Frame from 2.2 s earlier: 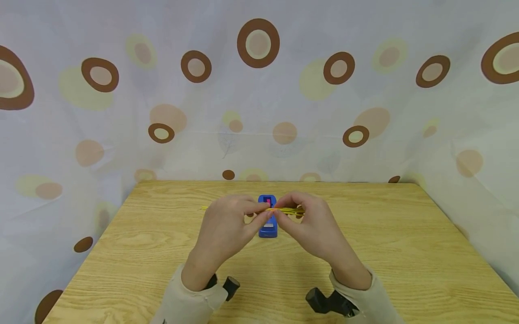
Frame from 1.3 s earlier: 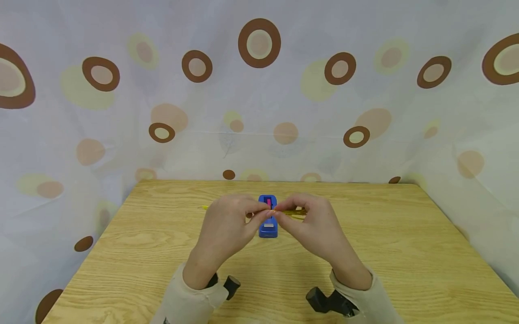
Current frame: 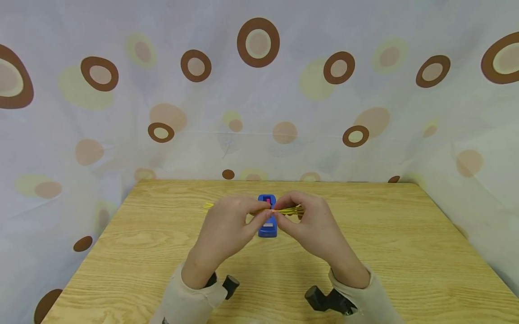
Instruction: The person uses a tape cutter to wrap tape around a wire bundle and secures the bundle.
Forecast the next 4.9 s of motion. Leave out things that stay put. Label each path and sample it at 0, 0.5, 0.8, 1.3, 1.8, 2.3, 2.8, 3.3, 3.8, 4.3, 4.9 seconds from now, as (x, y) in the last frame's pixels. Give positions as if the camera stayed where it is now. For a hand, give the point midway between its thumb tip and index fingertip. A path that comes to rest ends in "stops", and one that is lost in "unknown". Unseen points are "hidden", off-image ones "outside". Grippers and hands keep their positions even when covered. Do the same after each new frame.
left hand: (278, 211) (277, 211) (278, 212) (278, 213) (277, 211) (277, 211) (277, 212) (276, 213) (274, 212) (268, 211) (265, 210)

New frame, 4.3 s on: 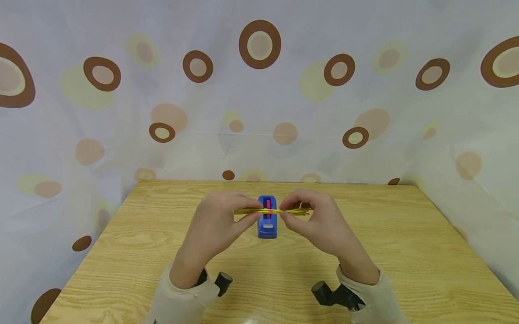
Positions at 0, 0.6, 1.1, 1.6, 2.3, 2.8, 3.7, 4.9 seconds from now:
yellow wire bundle: (270, 212) (270, 210) (270, 208) (270, 207) (266, 219) (266, 230) (267, 245) (266, 251)
left hand: (269, 211) (265, 210) (264, 209) (265, 208) (260, 219) (261, 229) (262, 244) (260, 249)
right hand: (286, 210) (288, 209) (290, 206) (290, 207) (285, 217) (285, 227) (284, 243) (282, 248)

